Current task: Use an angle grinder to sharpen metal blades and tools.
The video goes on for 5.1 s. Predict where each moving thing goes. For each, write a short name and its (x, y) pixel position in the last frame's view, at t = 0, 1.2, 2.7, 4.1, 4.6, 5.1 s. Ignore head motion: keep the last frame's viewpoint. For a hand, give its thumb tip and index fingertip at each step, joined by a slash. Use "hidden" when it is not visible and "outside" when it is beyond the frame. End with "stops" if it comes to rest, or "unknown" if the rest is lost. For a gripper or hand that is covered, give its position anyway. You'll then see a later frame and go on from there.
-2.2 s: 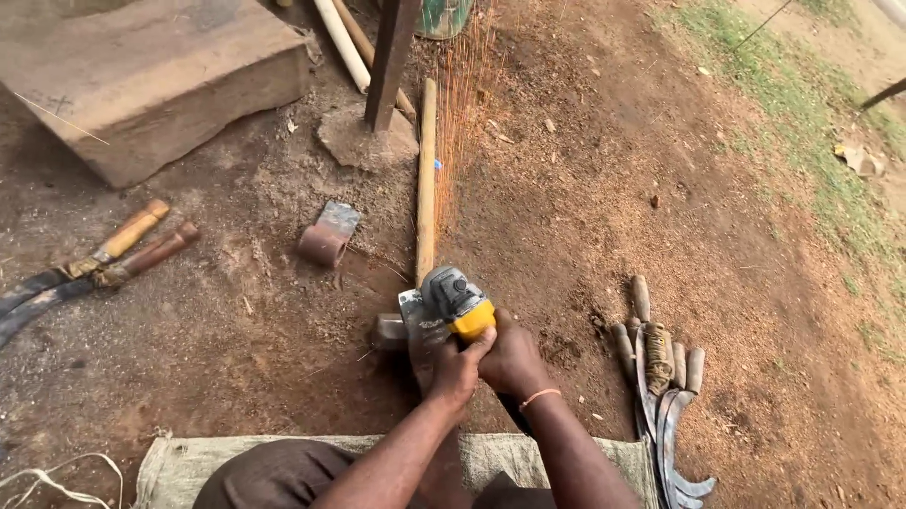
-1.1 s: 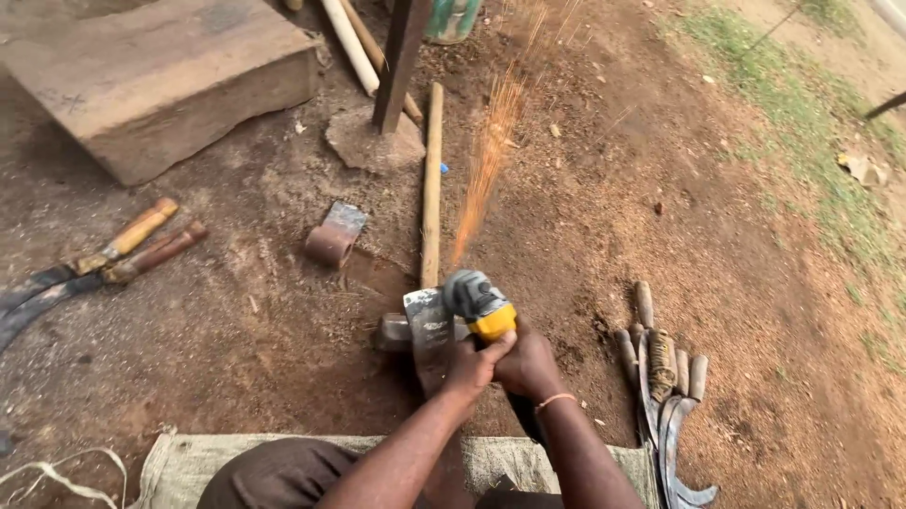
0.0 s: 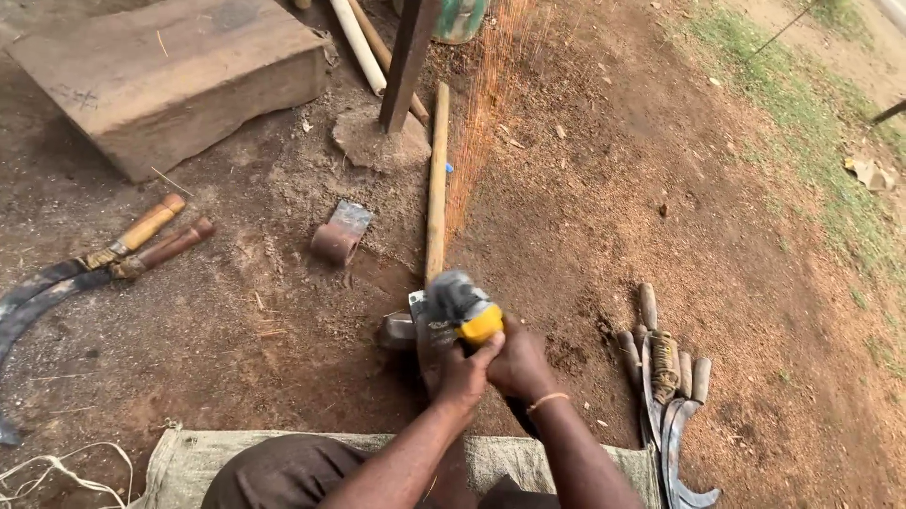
yellow and grey angle grinder: (480, 322) (466, 325) (473, 325) (508, 326) (470, 322) (469, 328)
left hand: (499, 336)/(492, 327) (489, 336)/(483, 326) (497, 337)/(487, 326) (530, 342)/(519, 333) (494, 335)/(481, 324) (491, 341)/(488, 326)
right hand: (470, 352)/(490, 317) (462, 357)/(483, 313) (464, 355)/(482, 316) (494, 358)/(518, 319) (463, 353)/(480, 314) (468, 356)/(486, 322)

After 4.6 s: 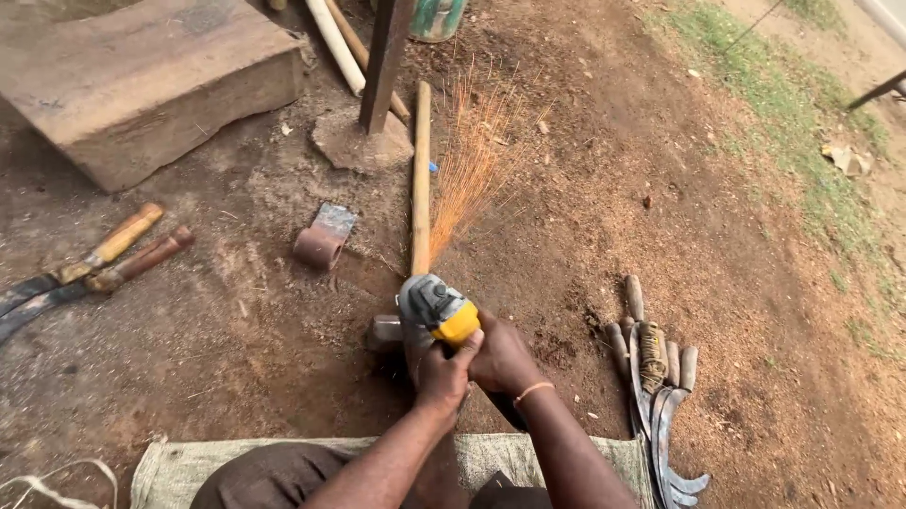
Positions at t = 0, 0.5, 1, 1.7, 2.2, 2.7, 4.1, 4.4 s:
yellow and grey angle grinder: (456, 321) (456, 327) (465, 337) (456, 322) (490, 328) (492, 323) (560, 346) (567, 347)
broad steel axe head: (415, 339) (415, 339) (415, 339) (415, 339) (415, 339) (415, 339) (425, 339) (443, 357)
left hand: (480, 333)/(468, 322) (478, 339)/(475, 324) (484, 347)/(476, 333) (482, 333)/(471, 323) (512, 343)/(498, 333) (512, 338)/(497, 324) (414, 340)/(395, 337) (440, 363)/(421, 370)
right hand: (450, 352)/(466, 313) (455, 355)/(472, 321) (458, 364)/(468, 325) (448, 352)/(466, 314) (476, 364)/(497, 318) (475, 358)/(501, 314) (543, 377)/(561, 340) (544, 372)/(571, 335)

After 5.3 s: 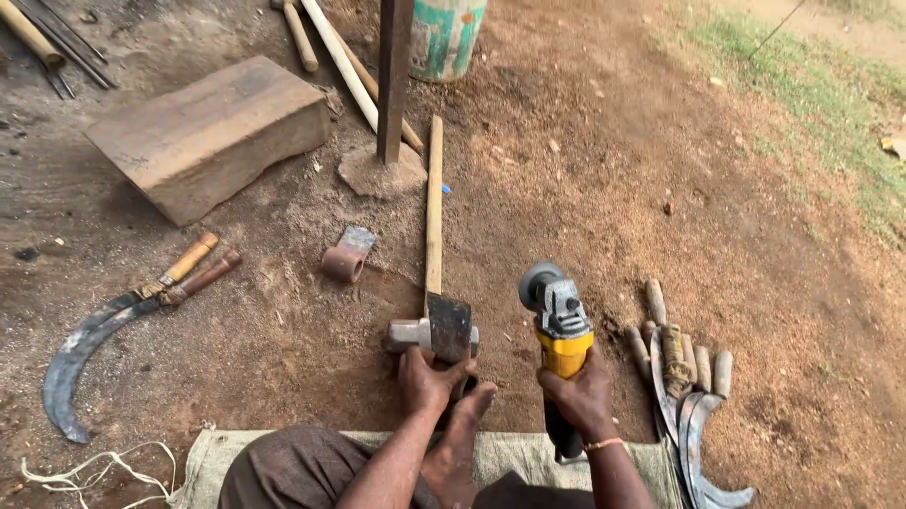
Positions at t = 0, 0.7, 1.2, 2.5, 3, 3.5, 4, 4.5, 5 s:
yellow and grey angle grinder: (565, 348) (553, 347) (512, 329) (492, 314) (488, 315) (486, 310) (482, 312) (472, 311) (482, 313)
left hand: (476, 365)/(426, 358) (443, 355)/(454, 369) (514, 360)/(518, 371) (499, 327)/(507, 332) (498, 328)/(503, 331) (491, 324)/(502, 326) (489, 326)/(496, 323) (481, 325)/(486, 316) (486, 327)/(486, 326)
right hand: (543, 370)/(565, 341) (533, 370)/(555, 339) (503, 358)/(521, 332) (489, 355)/(509, 314) (487, 355)/(505, 316) (486, 352)/(507, 308) (479, 352)/(499, 308) stops

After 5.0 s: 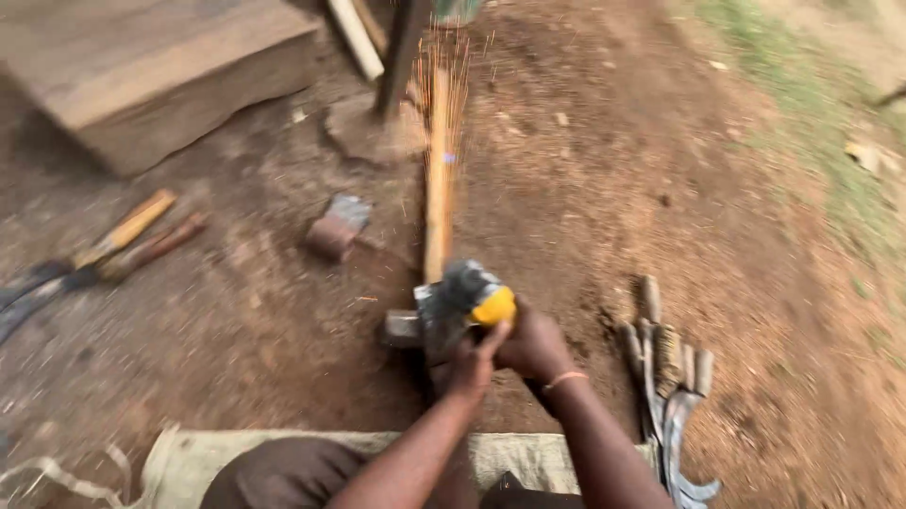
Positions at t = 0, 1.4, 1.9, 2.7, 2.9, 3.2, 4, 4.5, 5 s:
yellow and grey angle grinder: (493, 305) (478, 310) (472, 314) (485, 312) (493, 314) (488, 311) (473, 307) stops
right hand: (485, 344)/(506, 300) (473, 348)/(490, 300) (475, 348)/(490, 312) (483, 351)/(499, 306) (495, 359)/(512, 309) (489, 354)/(508, 307) (480, 348)/(492, 311) (481, 340)/(492, 307) (477, 345)/(490, 302)

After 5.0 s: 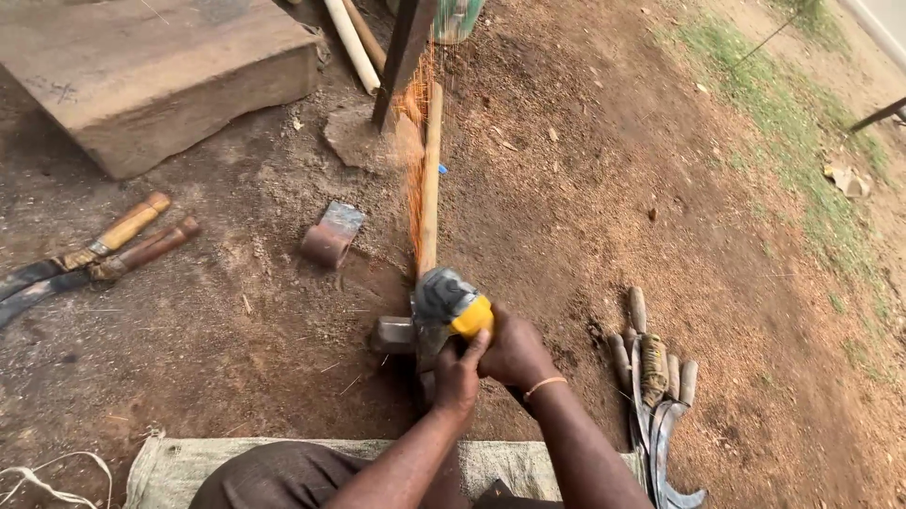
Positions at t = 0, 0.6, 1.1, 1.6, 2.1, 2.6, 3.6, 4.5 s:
yellow and grey angle grinder: (471, 315) (468, 315) (478, 315) (492, 312) (511, 324) (472, 315) (463, 320) (496, 321)
left hand: (482, 330)/(478, 321) (482, 328)/(478, 314) (487, 329)/(486, 320) (500, 324)/(492, 313) (521, 340)/(515, 339) (485, 326)/(480, 326) (483, 337)/(481, 327) (513, 342)/(500, 333)
right hand: (468, 350)/(482, 308) (475, 359)/(486, 313) (478, 356)/(488, 310) (487, 353)/(499, 312) (503, 361)/(518, 322) (471, 362)/(479, 314) (469, 357)/(478, 311) (490, 360)/(503, 322)

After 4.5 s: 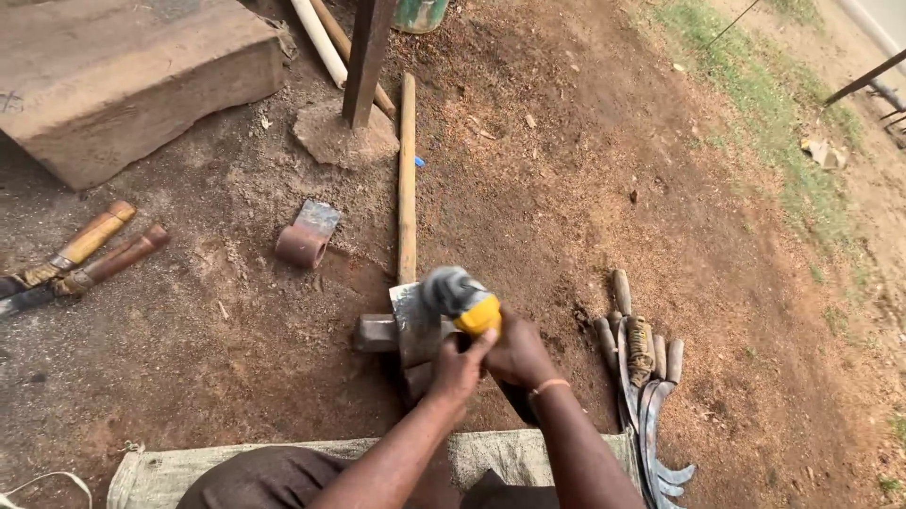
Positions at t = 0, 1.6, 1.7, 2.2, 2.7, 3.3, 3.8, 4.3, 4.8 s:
yellow and grey angle grinder: (478, 314) (563, 335) (536, 322) (587, 348) (570, 349) (527, 338) (476, 299) (471, 297) (468, 298)
broad steel axe head: (418, 332) hidden hidden (439, 334) (453, 330) (424, 320) stops
left hand: (496, 334)/(484, 326) (586, 325)/(558, 298) (530, 321)/(498, 296) (467, 360)/(427, 330) (456, 338)/(437, 329) (442, 356)/(421, 366) (490, 321)/(485, 330) (479, 314)/(477, 312) (476, 316)/(472, 312)
right hand: (474, 353)/(486, 314) (563, 351)/(585, 333) (531, 354)/(548, 332) (563, 370)/(589, 339) (553, 376)/(576, 339) (516, 368)/(535, 329) (470, 334)/(492, 302) (462, 332)/(484, 299) (456, 331)/(482, 300)

